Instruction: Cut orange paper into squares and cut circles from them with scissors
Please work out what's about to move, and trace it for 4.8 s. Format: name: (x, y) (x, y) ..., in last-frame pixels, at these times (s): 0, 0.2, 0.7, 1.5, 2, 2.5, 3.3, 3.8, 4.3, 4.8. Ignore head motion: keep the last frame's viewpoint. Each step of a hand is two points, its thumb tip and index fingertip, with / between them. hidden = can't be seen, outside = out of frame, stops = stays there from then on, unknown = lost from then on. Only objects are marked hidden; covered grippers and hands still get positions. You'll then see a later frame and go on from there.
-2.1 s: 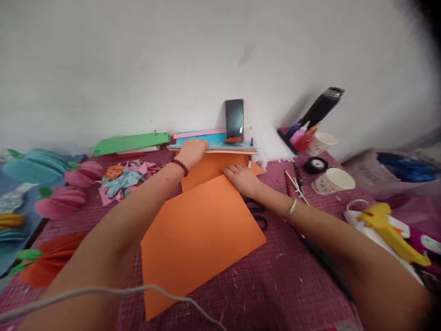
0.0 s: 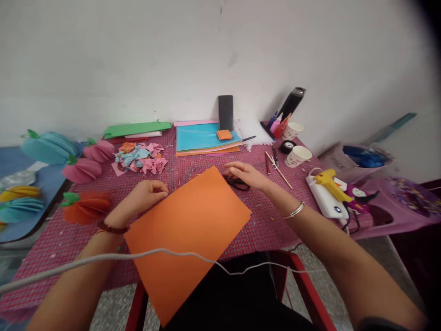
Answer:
orange paper sheet: (189, 234) (189, 234) (189, 234) (183, 231) (172, 206) (189, 213) stops
orange paper sheet: hidden hidden hidden (218, 226) (248, 224) (307, 220) (243, 206) (245, 195) (243, 194) (219, 174)
black-handled scissors: (236, 180) (231, 180) (253, 175) stops
left hand: (166, 193)/(166, 196) (165, 192)/(163, 196) (169, 299)/(172, 260) (148, 280)/(155, 279) (162, 261)/(176, 242) (222, 270)/(211, 207) (191, 224)/(206, 211) (230, 144)/(227, 128) (221, 143)/(226, 133) (202, 136)/(201, 138)
right hand: (229, 174)/(222, 171) (237, 187)/(228, 179) (247, 194)/(241, 182) (240, 197)/(231, 200) unknown

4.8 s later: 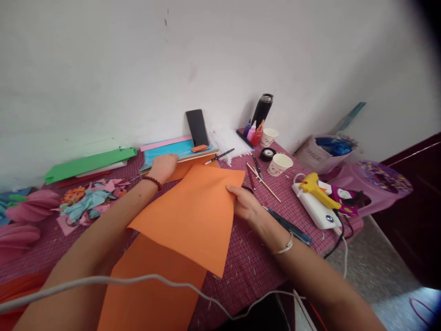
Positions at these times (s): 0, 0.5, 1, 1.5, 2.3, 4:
orange paper sheet: (196, 211) (199, 197) (194, 176) (193, 178) (198, 166) hidden
left hand: (173, 161)/(174, 161) (171, 158)/(173, 157) (174, 158)/(175, 158) (178, 157)/(182, 154) (180, 155)/(182, 154) (181, 146)/(183, 145)
right hand: (224, 188)/(221, 182) (217, 188)/(216, 182) (205, 164)/(202, 163) (197, 178)/(196, 173) (190, 156)/(188, 157) unknown

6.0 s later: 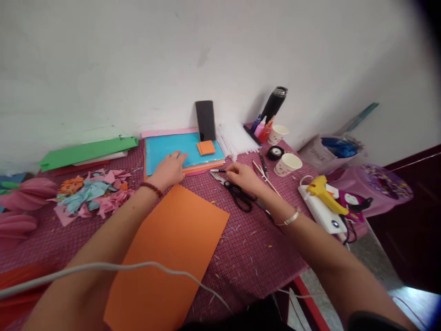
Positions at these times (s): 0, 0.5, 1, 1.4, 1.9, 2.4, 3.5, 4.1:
orange paper sheet: (171, 253) (171, 253) (168, 258) (172, 256) (179, 236) (203, 248) (199, 242) (197, 245)
black-handled scissors: (236, 191) (233, 176) (251, 155) stops
black pen with white tip: (220, 170) (222, 174) (222, 174) (230, 183) (239, 185) stops
left hand: (181, 169)/(186, 157) (138, 261)/(142, 234) (110, 304)/(93, 272) (117, 272)/(118, 247) (110, 237)/(102, 221) (179, 315)/(195, 288) (150, 291)/(144, 255) (145, 263)/(144, 267)
right hand: (224, 176)/(224, 176) (237, 182)/(236, 177) (231, 159)/(229, 155) (238, 184)/(233, 182) (217, 205)/(215, 200) (239, 231)/(237, 225) (248, 230)/(244, 227) (239, 218)/(240, 223)

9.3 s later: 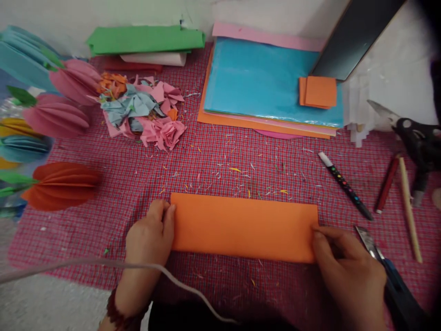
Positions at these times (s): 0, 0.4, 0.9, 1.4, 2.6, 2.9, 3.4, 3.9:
orange paper sheet: (241, 227) (241, 228) (227, 226) (228, 222) (247, 224) (235, 223) (233, 224) (232, 227)
right hand: (315, 235)/(314, 231) (313, 233)/(313, 229) (318, 235)/(308, 227) (321, 234)/(309, 229) (291, 233)/(266, 210) (290, 233)/(266, 212) (288, 236)/(270, 213) (262, 223)/(262, 201)

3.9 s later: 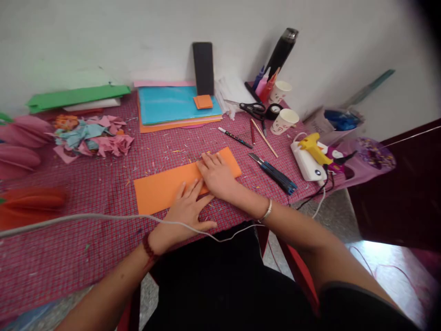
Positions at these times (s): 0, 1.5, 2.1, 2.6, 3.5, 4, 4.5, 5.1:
orange paper sheet: (187, 181) (198, 184) (199, 188) (203, 189) (198, 192) (197, 191) (199, 187) (201, 187)
left hand: (217, 221)/(214, 193) (182, 199)/(186, 200) (157, 200)/(151, 196) (153, 199)/(152, 205) unknown
right hand: (204, 171)/(201, 162) (226, 187)/(216, 185) (244, 178)/(245, 182) (243, 178)/(246, 181) (247, 175)/(248, 180) (246, 175)/(248, 180) (246, 173)/(246, 173) (237, 177)/(234, 179)

